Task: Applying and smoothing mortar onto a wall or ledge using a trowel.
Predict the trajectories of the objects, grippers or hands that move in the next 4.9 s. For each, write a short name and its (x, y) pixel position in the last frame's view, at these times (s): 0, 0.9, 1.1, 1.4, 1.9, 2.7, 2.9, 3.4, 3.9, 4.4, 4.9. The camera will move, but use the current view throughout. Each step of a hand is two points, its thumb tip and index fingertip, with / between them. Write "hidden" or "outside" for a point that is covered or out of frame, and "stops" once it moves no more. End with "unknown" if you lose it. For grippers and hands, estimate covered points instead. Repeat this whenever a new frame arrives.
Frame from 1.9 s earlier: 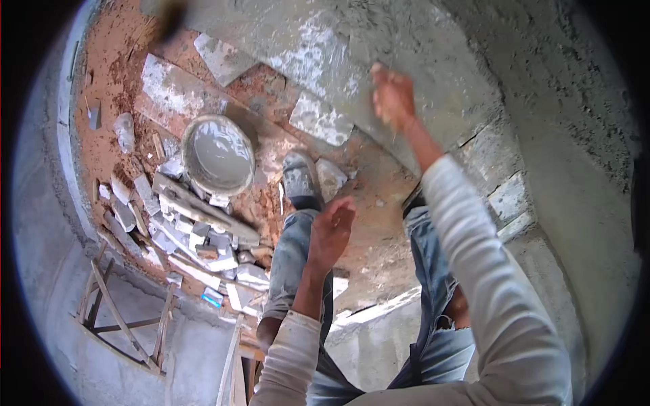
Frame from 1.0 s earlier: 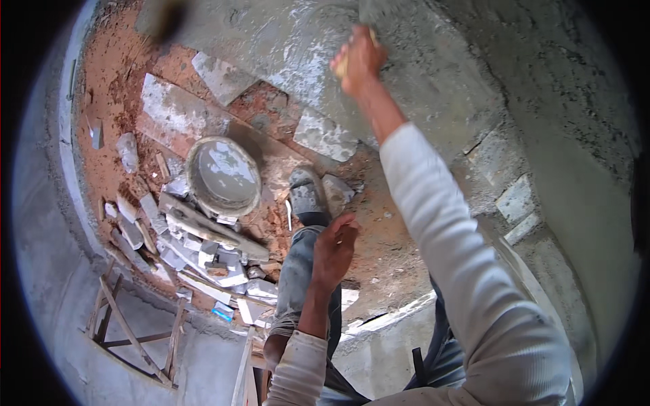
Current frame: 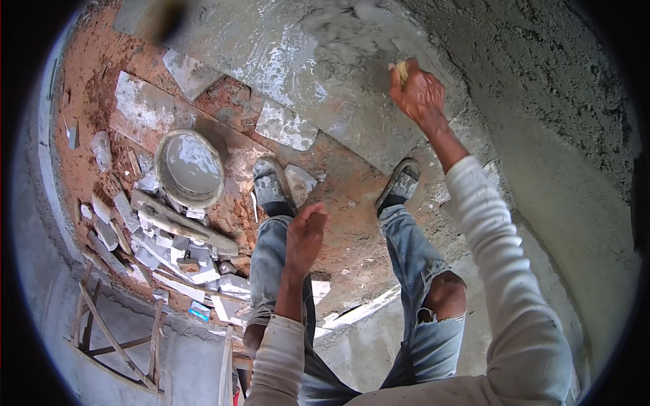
steel trowel with wooden handle: (390, 61) (353, 76) (278, 84) (334, 69) (211, 65) outside outside (363, 55) (393, 79) (398, 73) (414, 63)
left hand: (324, 214)/(324, 208) (324, 211)/(324, 203) (324, 206)/(325, 199) (323, 214)/(327, 205) (256, 205)/(258, 187) (183, 262)/(172, 234) (198, 258)/(183, 226) (233, 192)/(222, 161) (253, 157)/(257, 127) (249, 147)/(249, 117) outside
right hand: (391, 72)/(405, 73) (342, 78)/(336, 100) (280, 93)/(290, 101) (334, 76)/(331, 94) (218, 79)/(226, 85) outside (325, 3)/(319, 9) (356, 62)/(349, 71) (399, 89)/(403, 97) (393, 91)/(403, 84) (403, 88)/(411, 86)

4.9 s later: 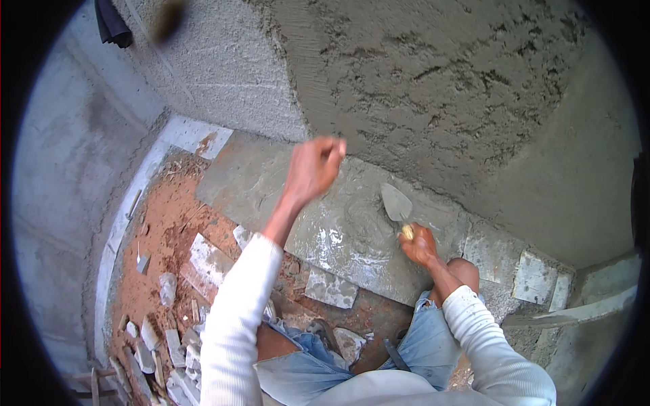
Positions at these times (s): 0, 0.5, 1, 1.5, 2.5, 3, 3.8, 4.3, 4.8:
steel trowel with wooden handle: (400, 212) (391, 216) (387, 217) (391, 219) (391, 216) (401, 211) (419, 217) (388, 216) (381, 191)
small translucent plastic cup: hidden hidden hidden hidden hidden hidden hidden (230, 309) (215, 314)
left hand: (341, 147)/(340, 146) (344, 65)/(337, 66) (347, 68)/(337, 69) outside outside (158, 144)/(157, 152) (251, 320)/(253, 322) (224, 311)/(227, 310) (207, 314)/(209, 310)
right hand: (401, 234)/(408, 231) (395, 240)/(400, 238) (390, 241)/(396, 237) (395, 240)/(399, 237) (395, 239)/(400, 237) (404, 236)/(407, 231) (423, 242)/(428, 235) (397, 218)/(401, 217) (382, 192)/(387, 195)

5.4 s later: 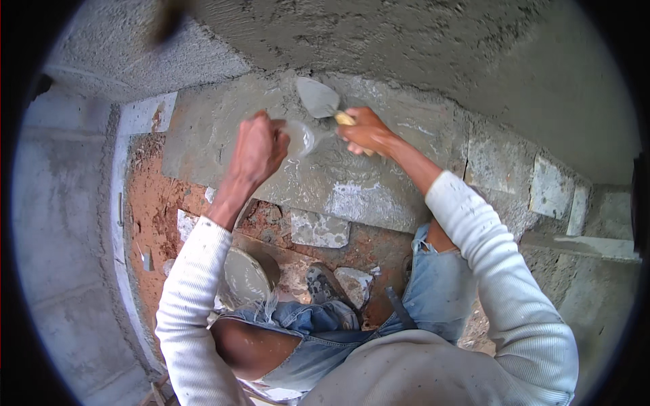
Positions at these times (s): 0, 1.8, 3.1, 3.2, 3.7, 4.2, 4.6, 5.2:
steel trowel with wooden handle: (326, 106) (397, 121) (346, 152) (342, 182) (352, 188) (381, 120) (366, 135) (349, 140)
small translucent plastic cup: (296, 139) (223, 258) (225, 198) (219, 248) hidden hidden hidden hidden
left hand: (278, 137)/(282, 124) (217, 262)/(214, 255) (217, 198)/(216, 195) (212, 251)/(212, 248) (236, 293)/(241, 294) (197, 272)/(188, 235) (250, 246)/(245, 225) (240, 248)/(234, 223)
right hand: (339, 131)/(343, 125) (403, 126)/(411, 127) (360, 168)/(361, 174) (355, 181)/(355, 186) (371, 186)/(383, 192) (392, 136)/(399, 133) (374, 153)/(380, 146) (365, 150)/(376, 145)

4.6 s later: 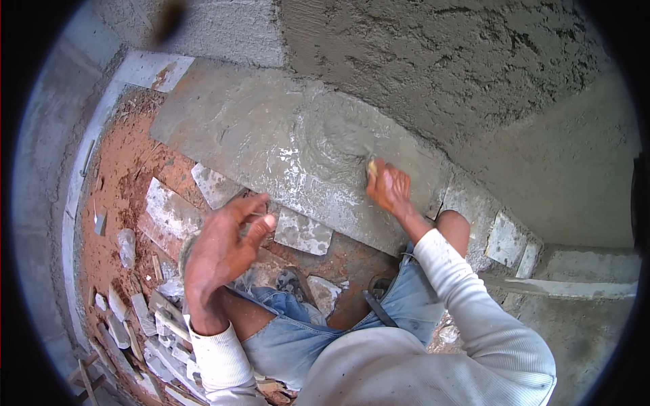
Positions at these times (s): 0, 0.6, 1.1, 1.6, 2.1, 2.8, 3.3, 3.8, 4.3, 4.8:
steel trowel with wooden handle: (369, 158) (354, 159) (320, 169) (349, 196) (317, 154) (373, 164) (364, 163) (428, 70) (345, 152) (318, 162)
left hand: (270, 223)/(263, 202) (265, 222)/(258, 196) (241, 239)/(233, 214) (238, 230)/(231, 206) (246, 222)/(239, 200) (232, 204)/(231, 189) (245, 208)/(244, 194) (245, 212)/(245, 196) (244, 202)/(243, 190) (185, 189)/(186, 169)
right hand: (372, 176)/(378, 171) (366, 171)/(375, 169) (340, 150)/(350, 157) (366, 193)/(369, 188) (339, 158)/(351, 148) (396, 172)/(402, 170) (389, 171)/(398, 165) (426, 96)/(427, 106) (358, 161)/(367, 156) (356, 158)/(366, 160)

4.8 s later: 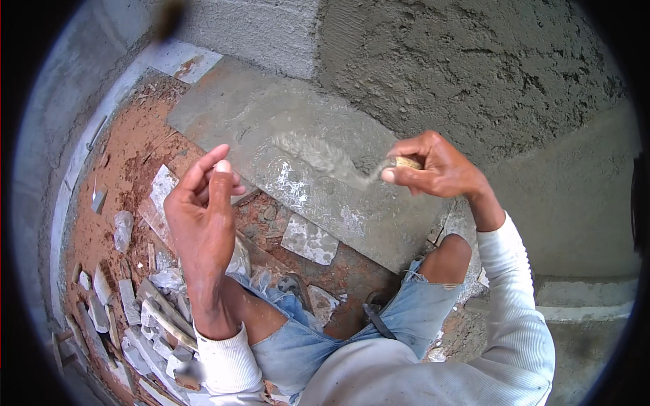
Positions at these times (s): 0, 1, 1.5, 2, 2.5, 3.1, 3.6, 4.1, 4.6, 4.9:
steel trowel with wooden handle: (352, 168) (336, 151) (352, 103) (331, 195) (371, 125) (433, 17) (389, 208) (406, 163) (471, 113) (391, 200)
left hand: (228, 167)/(229, 150) (231, 167)/(232, 152) (200, 156)/(200, 140) (209, 152)/(209, 136) (208, 152)/(209, 138) (190, 167)/(190, 148) (220, 163)/(218, 142) (221, 155)/(221, 140) (233, 179)/(231, 159) (231, 168)/(232, 151)
right hand: (388, 169)/(394, 173) (350, 162)/(359, 155) (395, 91)/(392, 99) (351, 196)/(356, 194) (388, 142)/(398, 138) (467, 34)/(462, 42) (407, 209)/(409, 205) (418, 178)/(428, 172) (465, 134)/(464, 138) (409, 200)/(413, 196)

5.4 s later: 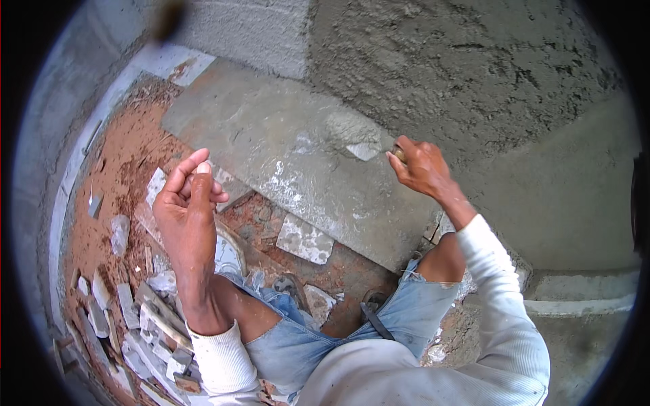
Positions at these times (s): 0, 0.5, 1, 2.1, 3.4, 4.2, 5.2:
steel trowel with wooden handle: (370, 147) (483, 69) (360, 159) (414, 158) (569, 34) (343, 157) outside
left hand: (206, 170)/(207, 154) (193, 171)/(195, 155) (206, 181)/(206, 163) (200, 171)/(199, 154) (192, 190)/(192, 169) (197, 223)/(195, 197) (156, 197)/(156, 173)
right hand: (391, 157)/(400, 150) (477, 100)/(471, 99) (369, 165)/(375, 163) (434, 167)/(440, 168) (569, 53)/(559, 57) (352, 165)/(357, 164) outside

